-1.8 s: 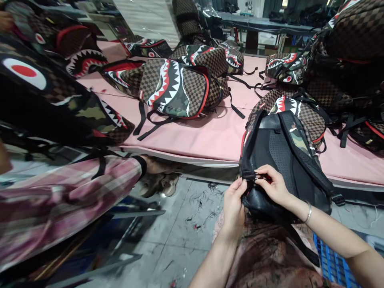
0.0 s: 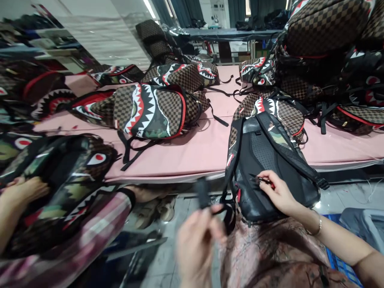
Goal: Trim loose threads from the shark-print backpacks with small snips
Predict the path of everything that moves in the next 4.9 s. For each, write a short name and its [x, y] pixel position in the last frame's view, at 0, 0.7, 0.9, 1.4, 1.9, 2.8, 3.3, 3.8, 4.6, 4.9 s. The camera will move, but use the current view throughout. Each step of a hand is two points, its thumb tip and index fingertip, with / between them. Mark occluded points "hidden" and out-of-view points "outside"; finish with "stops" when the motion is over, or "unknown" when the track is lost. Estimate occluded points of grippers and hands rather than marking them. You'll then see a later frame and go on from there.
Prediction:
shark-print backpack with black padded back: [270, 166] [270, 163] [272, 163] [272, 162] [271, 163] [271, 164] [269, 165] [263, 167] [253, 161] [251, 161]
small red-handled thread snips: [263, 182] [270, 195] [272, 194] [278, 191] [273, 193] [273, 197] [276, 194] [276, 172] [265, 160] [258, 157]
left hand: [221, 207]/[230, 206] [261, 200]/[263, 203] [261, 200]/[264, 205] [263, 203]/[268, 211] [255, 205]/[253, 200] [258, 206]/[256, 201] [258, 209]/[256, 219] [233, 156]/[234, 157] [238, 155]/[238, 152] [239, 154]/[239, 150]
right hand: [260, 186]/[257, 180] [267, 196]/[265, 197] [269, 196]/[266, 194] [263, 188]/[267, 190] [271, 194]/[268, 191] [272, 199]/[271, 198] [276, 195]/[274, 196] [260, 156]/[260, 154] [252, 142]/[256, 147] [251, 156]/[255, 158]

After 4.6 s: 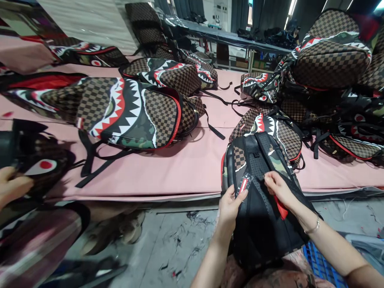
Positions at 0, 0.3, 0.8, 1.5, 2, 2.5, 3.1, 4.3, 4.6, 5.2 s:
shark-print backpack with black padded back: [263, 198] [261, 197] [262, 198] [260, 197] [259, 195] [257, 195] [255, 193] [255, 196] stops
small red-handled thread snips: [277, 199] [268, 194] [262, 192] [262, 185] [258, 181] [252, 167] [246, 166] [244, 168] [246, 165] [243, 173]
left hand: [248, 191]/[245, 183] [249, 189]/[246, 181] [250, 189]/[247, 182] [244, 192]/[242, 184] [242, 192]/[241, 184] [232, 199]/[228, 183] [229, 198]/[227, 180] [232, 198]/[231, 179] [233, 198]/[231, 179] [238, 197]/[234, 175]
right hand: [264, 177]/[265, 180] [262, 193]/[264, 194] [257, 192]/[260, 193] [257, 189]/[258, 187] [250, 185]/[252, 183] [249, 173]/[249, 168] [242, 174]/[243, 169] [240, 177]/[242, 172] [241, 176]/[243, 170] [238, 184]/[238, 178]

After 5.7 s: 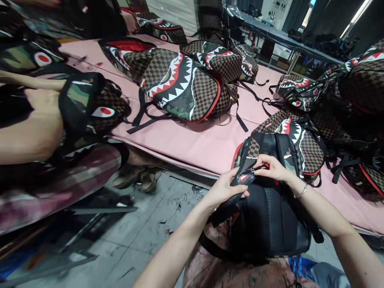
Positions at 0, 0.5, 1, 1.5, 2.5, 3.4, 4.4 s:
shark-print backpack with black padded back: [270, 196] [272, 194] [272, 193] [271, 194] [276, 198] [288, 204] [291, 202]
small red-handled thread snips: [262, 167] [267, 162] [264, 161] [260, 162] [272, 188] [274, 197] [273, 189]
left hand: [251, 187]/[250, 173] [246, 185]/[248, 175] [246, 184]/[248, 175] [248, 184]/[249, 176] [247, 180]/[245, 177] [249, 181]/[249, 183] [246, 182]/[247, 184]
right hand: [255, 172]/[257, 168] [263, 166]/[262, 161] [259, 165]/[260, 161] [256, 168]/[255, 165] [267, 189]/[268, 187] [267, 198]/[267, 195] [267, 190]/[268, 186]

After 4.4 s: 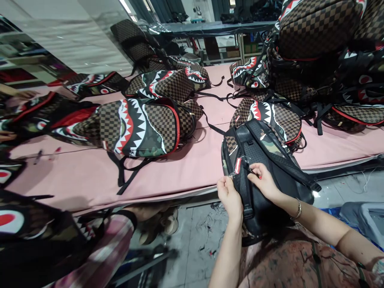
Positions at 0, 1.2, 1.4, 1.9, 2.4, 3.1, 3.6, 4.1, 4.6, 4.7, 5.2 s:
shark-print backpack with black padded back: [264, 176] [263, 175] [263, 175] [268, 176] [274, 180] [284, 178] [284, 177] [283, 176] [284, 176] [284, 175] [279, 173]
small red-handled thread snips: [254, 172] [246, 190] [284, 183] [317, 185] [304, 190] [317, 176] [315, 172] [316, 173] [312, 174] [313, 173] [300, 183]
left hand: [227, 179]/[231, 180] [198, 218]/[198, 217] [214, 214]/[202, 209] [292, 203]/[285, 186] [287, 194]/[288, 188] [291, 188]/[291, 191] [291, 187]/[290, 189] [291, 187]/[289, 189] [292, 186]/[289, 188] [292, 186]/[289, 189] [273, 182]/[277, 188]
right hand: [248, 176]/[249, 172] [238, 193]/[242, 197] [277, 183]/[278, 186] [304, 194]/[304, 188] [291, 198]/[288, 191] [313, 179]/[304, 178] [311, 177]/[305, 176] [310, 176]/[305, 177] [312, 176]/[306, 173] [309, 183]/[301, 172] [292, 190]/[295, 187]

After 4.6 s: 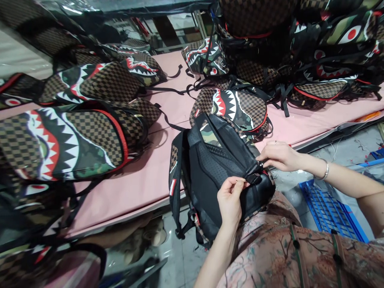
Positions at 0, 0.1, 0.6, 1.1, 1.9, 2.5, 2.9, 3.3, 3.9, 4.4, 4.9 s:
shark-print backpack with black padded back: [224, 174] [223, 173] [223, 171] [220, 171] stops
small red-handled thread snips: [263, 163] [267, 162] [260, 173] [259, 169] [259, 171] [258, 165] [260, 167] [261, 167] [255, 183] [254, 165] [250, 164]
left hand: [243, 180]/[243, 182] [243, 180]/[244, 182] [220, 181]/[230, 185] [241, 173]/[237, 184] [240, 175]/[238, 185] [244, 173]/[242, 185] [245, 173]/[243, 184] [240, 174]/[239, 183] unknown
right hand: [262, 166]/[257, 163] [262, 172]/[256, 162] [251, 182]/[256, 177] [261, 171]/[258, 167] [259, 176]/[256, 169] [255, 173]/[255, 169] [258, 175]/[255, 169] [258, 180]/[252, 170] [252, 178]/[252, 182] [253, 167]/[251, 164] [251, 168]/[249, 164]

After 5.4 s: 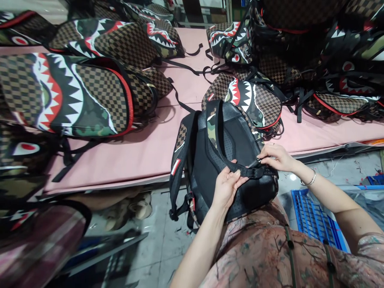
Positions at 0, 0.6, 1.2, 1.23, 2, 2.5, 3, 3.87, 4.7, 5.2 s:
small red-handled thread snips: [259, 161] [256, 163] [257, 163] [257, 163] [257, 164] [258, 165] [260, 165] [241, 153] [263, 141] [277, 166]
left hand: [243, 172]/[237, 161] [244, 172]/[237, 161] [243, 172]/[238, 162] [243, 172]/[238, 162] [244, 171]/[239, 162] [244, 171]/[239, 163] [243, 172]/[236, 164] [226, 151]/[225, 151] unknown
right hand: [261, 163]/[259, 161] [257, 165]/[256, 162] [259, 168]/[256, 164] [259, 168]/[256, 164] [258, 167]/[257, 164] [259, 169]/[257, 165] [261, 167]/[260, 165] [231, 160]/[235, 157] [259, 143]/[257, 141] [277, 168]/[274, 163]

